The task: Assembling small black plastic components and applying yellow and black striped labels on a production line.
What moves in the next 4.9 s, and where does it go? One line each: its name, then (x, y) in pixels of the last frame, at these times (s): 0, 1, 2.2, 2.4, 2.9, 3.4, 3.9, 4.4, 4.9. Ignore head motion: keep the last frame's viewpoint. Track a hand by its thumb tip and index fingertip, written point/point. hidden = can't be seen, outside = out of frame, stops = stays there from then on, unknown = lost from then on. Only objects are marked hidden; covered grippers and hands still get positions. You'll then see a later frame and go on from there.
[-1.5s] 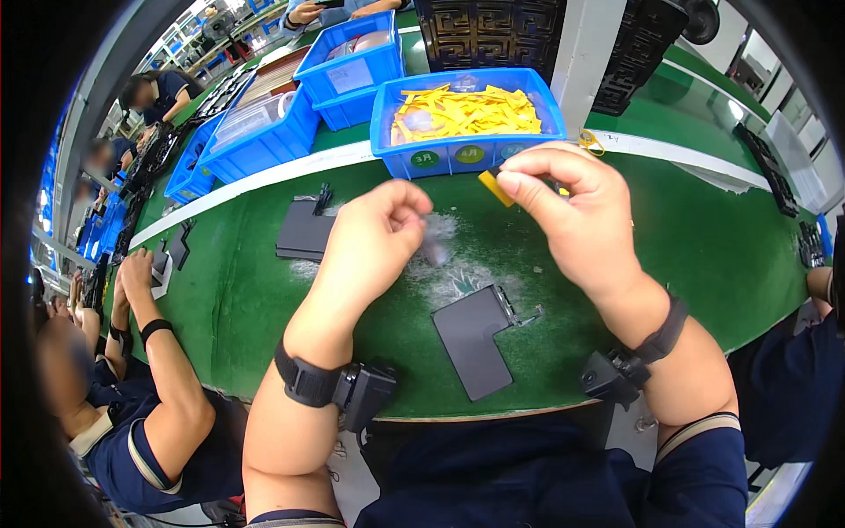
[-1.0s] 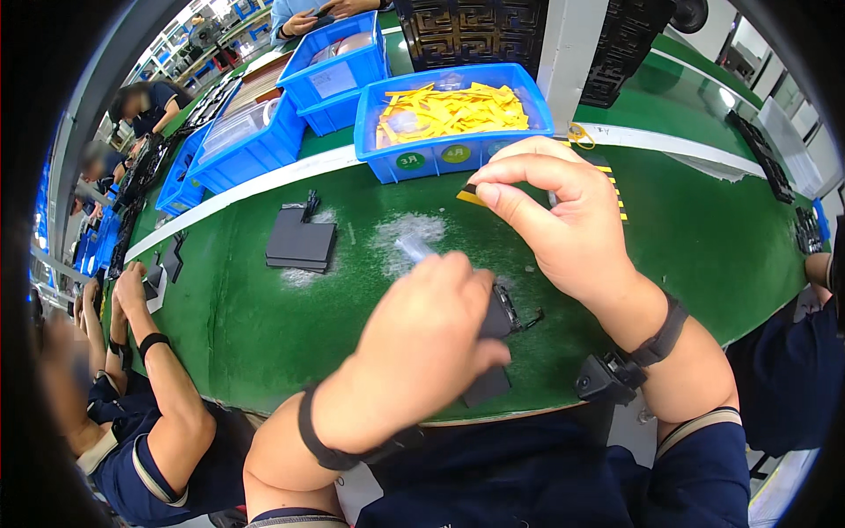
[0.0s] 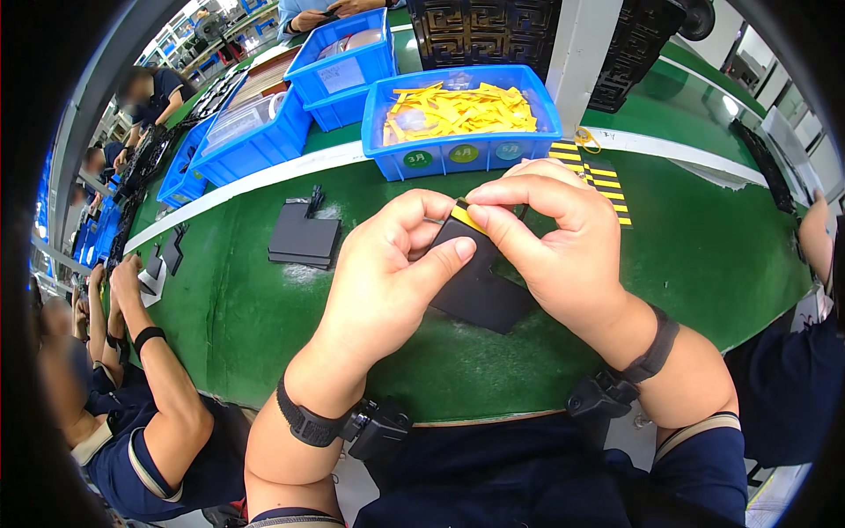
black L-shaped battery: (473, 280) (454, 248) (454, 237) (453, 237) (466, 244) (463, 239) (300, 228) stops
yellow and black adhesive strip: (466, 216) (442, 186) (444, 198) (524, 116) hidden hidden hidden hidden hidden
left hand: (460, 244)/(457, 216) (436, 214)/(437, 184) (435, 214)/(427, 186) (433, 208)/(434, 183) (440, 216)/(441, 182) (440, 213)/(440, 182) (283, 189)/(286, 175) (415, 215)/(417, 196) (421, 211)/(423, 191)
right hand: (483, 213)/(483, 201) (488, 226)/(485, 220) (476, 222)/(486, 220) (534, 122)/(528, 100) (510, 165)/(500, 152) (505, 172)/(494, 167) (484, 196)/(480, 189) (484, 204)/(486, 202) (460, 220)/(465, 222)

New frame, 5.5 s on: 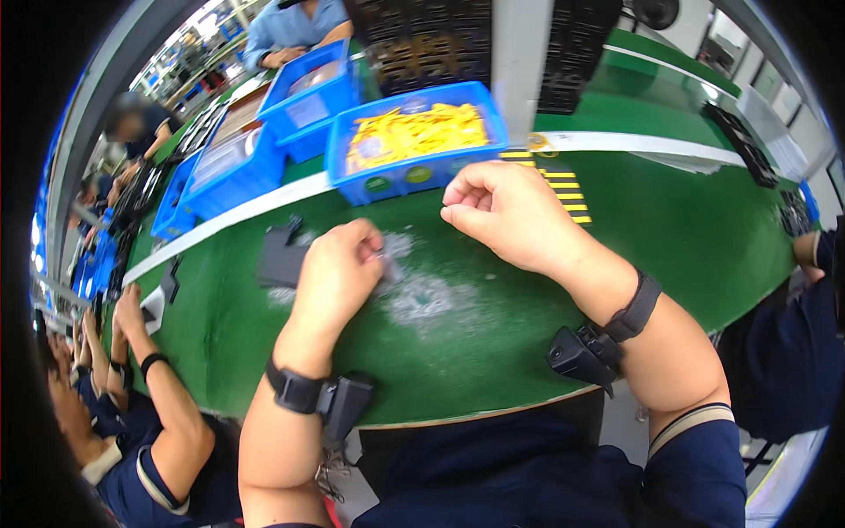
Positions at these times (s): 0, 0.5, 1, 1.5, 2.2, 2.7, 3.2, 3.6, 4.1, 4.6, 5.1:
stack of black L-shaped batteries: hidden (793, 218) (780, 216) (766, 204) (498, 340) (552, 304) (430, 358) (422, 351) stops
black L-shaped battery: hidden hidden hidden hidden hidden hidden (430, 353) (430, 347) (430, 347) (430, 347) (422, 293)
yellow and black striped label sheet: (568, 195) (568, 195) (568, 195) (568, 195) (568, 195) (568, 195) (562, 196) (523, 196) (415, 197) (464, 178) (461, 214)
left hand: (369, 260)/(371, 246) (330, 261)/(330, 241) (527, 413)/(518, 365) (545, 411)/(557, 342) (474, 355)/(464, 262) (544, 326)/(537, 238) (434, 341)/(441, 295) (431, 288)/(413, 250) (389, 233)/(382, 212) (432, 310)/(409, 246) (406, 250)/(405, 236)
right hand: (454, 214)/(459, 210) (747, 203)/(747, 202) (774, 211)/(787, 215) (765, 220)/(764, 204) (537, 365)/(514, 340) (575, 289)/(571, 246) (573, 207)/(561, 176) (546, 193)/(537, 161) (403, 216)/(402, 211) (437, 203)/(430, 184) (431, 226)/(424, 205)

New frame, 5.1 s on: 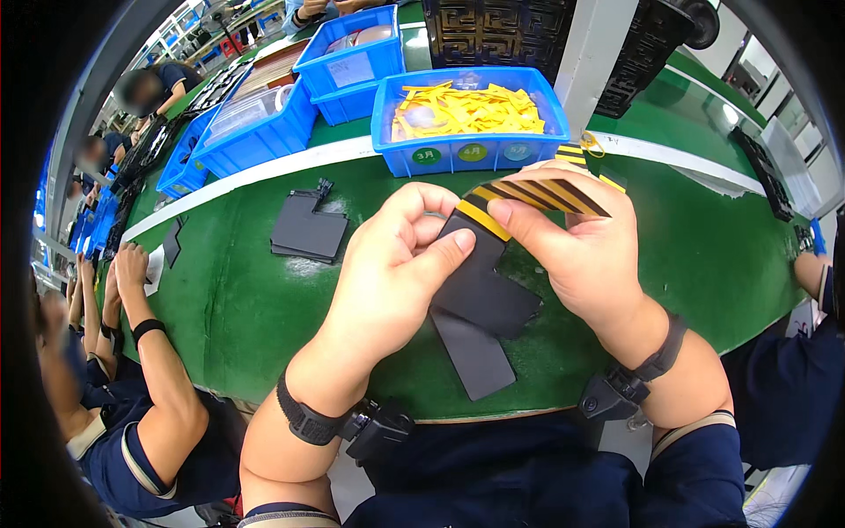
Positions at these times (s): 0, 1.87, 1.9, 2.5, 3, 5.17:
black L-shaped battery: (481, 280) (483, 261) (487, 264) (476, 237) (458, 232) (307, 224)
yellow and black striped label sheet: (535, 201) (515, 219) (516, 221) (529, 178) (518, 199) (493, 154)
left hand: (466, 231)/(464, 216) (462, 232)/(456, 184) (465, 234)/(460, 183) (457, 215)/(445, 175) (455, 218)/(441, 179) (338, 176)/(330, 150)
right hand: (502, 209)/(497, 186) (498, 220)/(497, 207) (494, 221)/(494, 208) (502, 193)/(515, 175) (492, 206)/(502, 179) (500, 187)/(503, 115)

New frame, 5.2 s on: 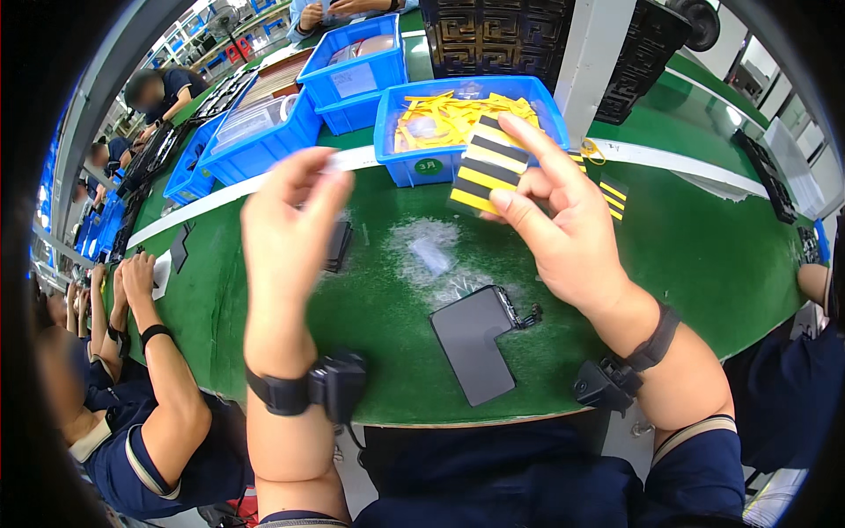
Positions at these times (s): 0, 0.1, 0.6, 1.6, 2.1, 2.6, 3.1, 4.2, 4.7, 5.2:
black L-shaped battery: (473, 341) (473, 341) (473, 341) (471, 329) (477, 336) (482, 283) (482, 285) (452, 264) (471, 262) (468, 251)
yellow and black striped label sheet: (490, 166) (478, 178) (523, 169) (525, 196) (528, 190) (500, 208) (493, 212) (494, 263) (542, 184) (540, 164)
left hand: (338, 189)/(331, 163) (433, 217)/(428, 178) (421, 252)/(410, 223) (476, 284)/(475, 264) (479, 293)/(477, 277) (467, 239)/(466, 209) (471, 244)/(471, 214) (450, 228)/(447, 192) (453, 227)/(451, 187) (444, 220)/(443, 188)
right hand: (498, 199)/(500, 127) (486, 214)/(494, 132) (506, 181)/(513, 151) (511, 204)/(505, 178) (515, 199)/(510, 174) (507, 216)/(503, 199) (497, 223)/(504, 208) (491, 248)/(486, 243) (518, 197)/(525, 176) (516, 181)/(516, 153)

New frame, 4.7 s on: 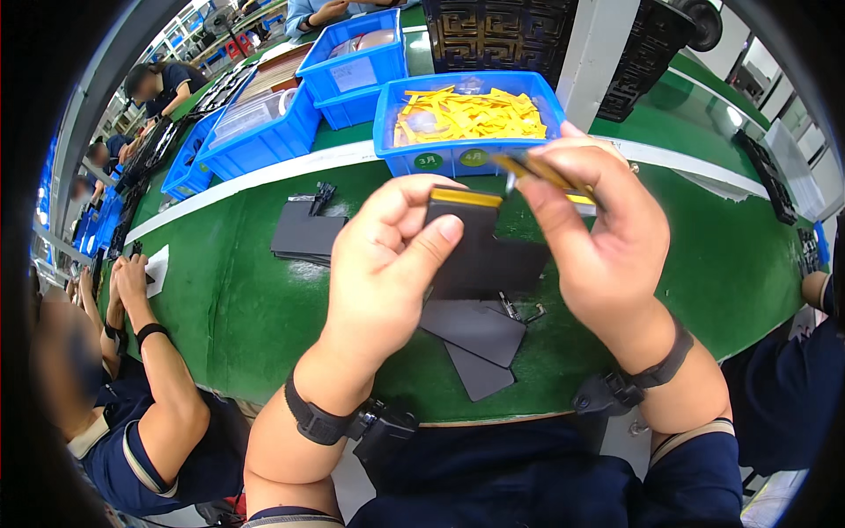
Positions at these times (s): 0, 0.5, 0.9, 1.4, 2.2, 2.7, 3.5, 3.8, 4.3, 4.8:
black L-shaped battery: (475, 256) (473, 245) (465, 244) (476, 249) (456, 237) (471, 254) (461, 257) (373, 229) (301, 244) (301, 244)
yellow and black striped label sheet: (548, 178) (546, 158) (529, 181) (522, 176) (544, 119) (533, 132) (531, 136) (514, 156) (477, 193) (515, 172)
left hand: (457, 221)/(455, 181) (448, 213)/(447, 181) (442, 210)/(438, 180) (452, 216)/(448, 184) (440, 205)/(438, 183) (452, 220)/(452, 192) (435, 214)/(440, 189) (352, 183)/(362, 161) (435, 215)/(438, 181) (412, 227)/(399, 208)
right hand: (523, 191)/(531, 170) (521, 175)/(522, 147) (503, 201)/(498, 173) (507, 195)/(512, 177) (551, 120)/(557, 104) (522, 177)/(514, 160) (530, 162)/(512, 143) (520, 186)/(519, 114) (489, 225)/(487, 146) (516, 172)/(517, 153)

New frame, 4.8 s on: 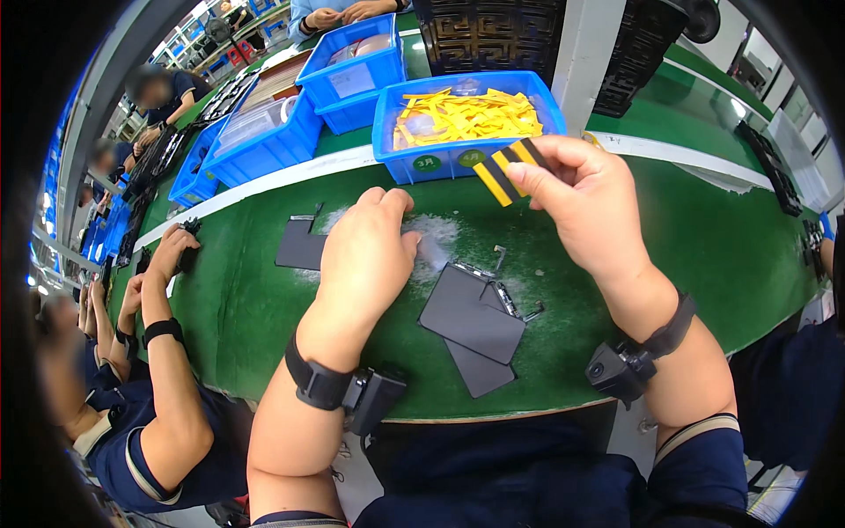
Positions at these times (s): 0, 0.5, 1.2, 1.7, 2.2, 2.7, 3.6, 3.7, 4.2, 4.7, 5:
black L-shaped battery: (469, 314) (468, 285) (471, 282) (468, 265) (454, 258) (473, 262) (462, 248) (457, 240) (456, 263) (461, 262) (462, 258)
yellow and black striped label sheet: (511, 170) (475, 224) (485, 215) (478, 203) (471, 230) (466, 219) (489, 205) (485, 191) (528, 133) (531, 141) (517, 150)
left hand: (414, 228)/(401, 209) (456, 249)/(451, 228) (463, 242)/(465, 220) (448, 231)/(446, 209) (440, 219)/(443, 196) (458, 235)/(448, 176) (454, 228)/(447, 194) (436, 217)/(430, 189) (429, 213)/(442, 203) (427, 208)/(440, 196) (431, 209)/(444, 196)
right hand: (511, 171)/(513, 152) (483, 233)/(478, 214) (494, 215)/(492, 201) (501, 218)/(504, 198) (496, 234)/(490, 229) (487, 227)/(491, 213) (487, 222)/(497, 208) (493, 210)/(504, 202) (505, 189)/(494, 161) (504, 184)/(495, 172) (504, 184)/(491, 179)

